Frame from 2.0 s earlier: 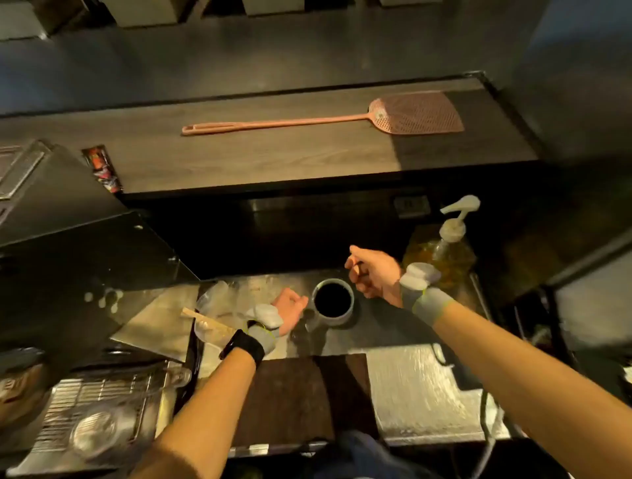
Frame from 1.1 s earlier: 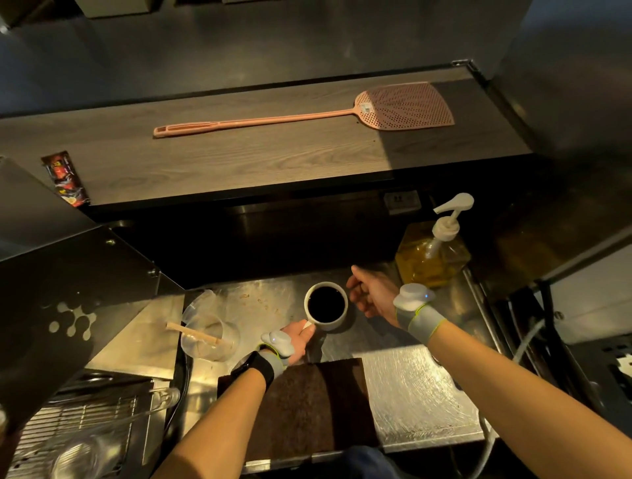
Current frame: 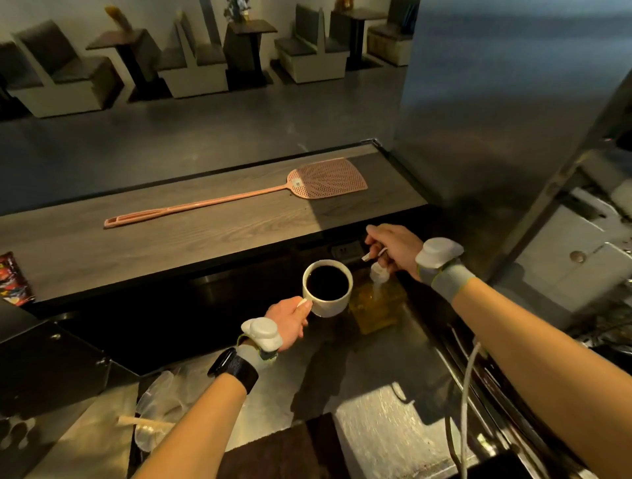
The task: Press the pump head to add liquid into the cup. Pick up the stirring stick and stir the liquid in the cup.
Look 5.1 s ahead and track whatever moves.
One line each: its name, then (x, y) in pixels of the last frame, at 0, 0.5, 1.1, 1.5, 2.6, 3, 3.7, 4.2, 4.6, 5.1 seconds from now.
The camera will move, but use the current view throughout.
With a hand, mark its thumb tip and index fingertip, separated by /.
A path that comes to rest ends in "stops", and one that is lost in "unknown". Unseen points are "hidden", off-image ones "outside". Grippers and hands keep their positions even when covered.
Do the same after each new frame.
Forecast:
white mug of dark liquid: (327, 287) (337, 278) (351, 275) (350, 279) (286, 321) (227, 383) (176, 427) (180, 431) (190, 417) (253, 380)
wooden stirring stick: hidden hidden hidden hidden hidden hidden hidden hidden (162, 402) (223, 357)
left hand: (308, 296)/(307, 318) (318, 282)/(316, 305) (336, 281)/(333, 300) (334, 286)/(332, 304) (269, 333)/(270, 359) (214, 408)/(221, 432) (173, 459)/(184, 454) (169, 472)/(169, 465) (181, 452)/(188, 459) (239, 410)/(242, 416)
right hand: (368, 226)/(366, 245) (371, 240)/(384, 254) (368, 246)/(381, 255) (368, 249)/(379, 258) (283, 277)/(289, 286) (204, 333)/(212, 337) (122, 422)/(133, 413) (130, 413)/(141, 405) (140, 383)/(150, 378) (224, 335)/(223, 336)

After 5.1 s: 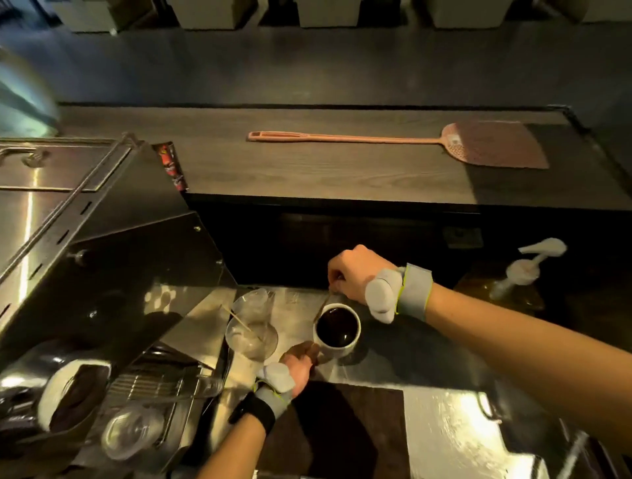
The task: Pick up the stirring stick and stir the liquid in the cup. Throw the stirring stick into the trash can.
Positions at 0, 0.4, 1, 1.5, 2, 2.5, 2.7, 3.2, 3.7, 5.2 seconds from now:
white mug of dark liquid: (337, 330) (346, 329) (345, 331) (340, 333) (342, 334) (342, 332) (344, 331) (342, 333) (346, 332) (312, 420)
wooden stirring stick: (327, 301) (363, 332) (348, 312) hidden hidden hidden hidden (347, 334) (352, 327) outside
left hand: (317, 351)/(315, 357) (314, 345)/(328, 350) (326, 349)/(330, 349) (325, 348)/(327, 353) (328, 347)/(325, 348) (331, 344)/(335, 355) (325, 348)/(324, 348) (325, 345)/(322, 348) (316, 359)/(310, 345) outside
right hand: (333, 281)/(329, 280) (370, 318)/(368, 317) (346, 290)/(348, 294) (333, 296)/(333, 298) (334, 299)/(336, 301) (343, 313)/(345, 310) (345, 294)/(347, 293) (344, 306)/(345, 306) (366, 323)/(362, 323) outside

